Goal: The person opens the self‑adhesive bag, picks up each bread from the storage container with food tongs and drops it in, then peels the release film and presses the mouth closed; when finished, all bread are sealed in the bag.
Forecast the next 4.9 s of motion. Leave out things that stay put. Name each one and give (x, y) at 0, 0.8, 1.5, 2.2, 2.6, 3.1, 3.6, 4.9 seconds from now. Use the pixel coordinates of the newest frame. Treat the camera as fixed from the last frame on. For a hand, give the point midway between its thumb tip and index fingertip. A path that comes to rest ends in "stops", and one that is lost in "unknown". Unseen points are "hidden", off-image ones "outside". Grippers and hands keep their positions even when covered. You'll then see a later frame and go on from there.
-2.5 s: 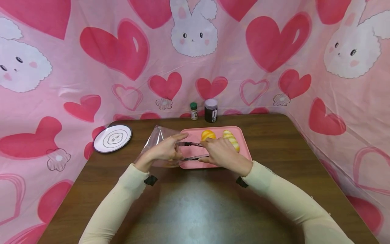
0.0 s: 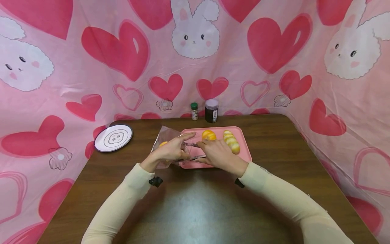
clear plastic bag: (168, 143) (167, 154) (164, 151) stops
black-tipped metal tongs: (196, 151) (197, 151) (208, 146) (225, 141) (228, 141) (226, 143) (227, 144) (221, 136)
small golden bread: (164, 145) (170, 163) (162, 159) stops
orange striped croissant: (209, 136) (209, 136) (209, 136) (209, 136) (209, 136) (207, 139) (206, 139) (191, 127)
left hand: (193, 146) (185, 145) (177, 143) (172, 139) (173, 140) unknown
right hand: (196, 154) (198, 154) (211, 150) (229, 144) (234, 146) (231, 145) (231, 148) (227, 141)

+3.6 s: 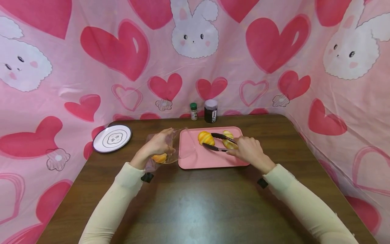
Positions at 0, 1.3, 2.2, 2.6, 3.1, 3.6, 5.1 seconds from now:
black-tipped metal tongs: (227, 144) (221, 136) (209, 147) (207, 146) (206, 147) (204, 147) (198, 149)
orange striped croissant: (206, 139) (191, 127) (183, 145) (183, 145) (182, 146) (182, 146) (177, 148)
right hand: (231, 149) (227, 141) (215, 151) (213, 150) (211, 151) (209, 151) (202, 154)

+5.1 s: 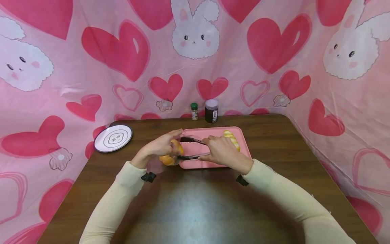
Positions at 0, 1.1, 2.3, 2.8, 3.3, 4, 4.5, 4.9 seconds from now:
black-tipped metal tongs: (199, 148) (200, 146) (200, 147) (199, 145) (199, 143) (200, 145) (208, 141) (223, 136)
right hand: (202, 153) (204, 151) (205, 153) (204, 150) (202, 149) (204, 150) (214, 144) (230, 138)

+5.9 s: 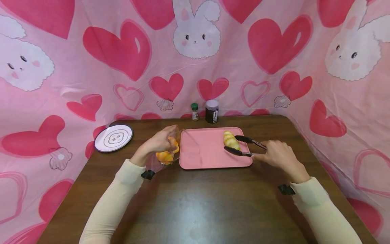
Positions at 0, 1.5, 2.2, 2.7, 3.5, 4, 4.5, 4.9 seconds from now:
black-tipped metal tongs: (252, 148) (250, 145) (243, 144) (235, 148) (224, 151) (218, 149) (213, 150) (210, 149)
long pale striped bread: (232, 142) (224, 136) (210, 134) (197, 141) (190, 151) (186, 151) (182, 153) (182, 151)
right hand: (257, 154) (256, 149) (250, 147) (243, 152) (230, 153) (223, 151) (217, 152) (215, 151)

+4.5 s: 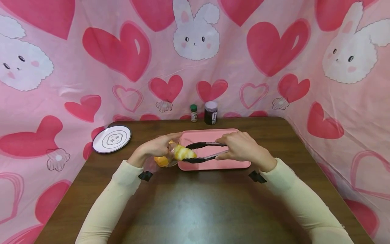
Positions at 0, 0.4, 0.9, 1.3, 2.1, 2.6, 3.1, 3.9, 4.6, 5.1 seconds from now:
black-tipped metal tongs: (212, 151) (209, 150) (207, 150) (207, 147) (205, 147) (209, 145) stops
right hand: (216, 153) (214, 152) (212, 152) (213, 150) (210, 147) (213, 147) (215, 150) (210, 148) (213, 151) (212, 150)

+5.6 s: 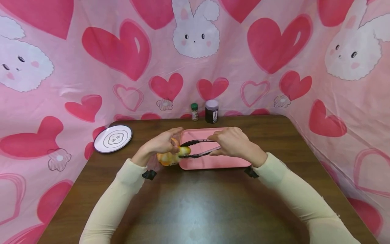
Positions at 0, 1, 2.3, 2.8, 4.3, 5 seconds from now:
clear plastic bag: (167, 152) (168, 152) (166, 153) (166, 152) (166, 151) (167, 144)
black-tipped metal tongs: (205, 146) (208, 149) (219, 145) (239, 132) (262, 141) (262, 143)
left hand: (180, 141) (180, 139) (178, 141) (176, 140) (176, 140) (170, 132)
right hand: (210, 150) (211, 153) (224, 145) (244, 136) (268, 150) (265, 138)

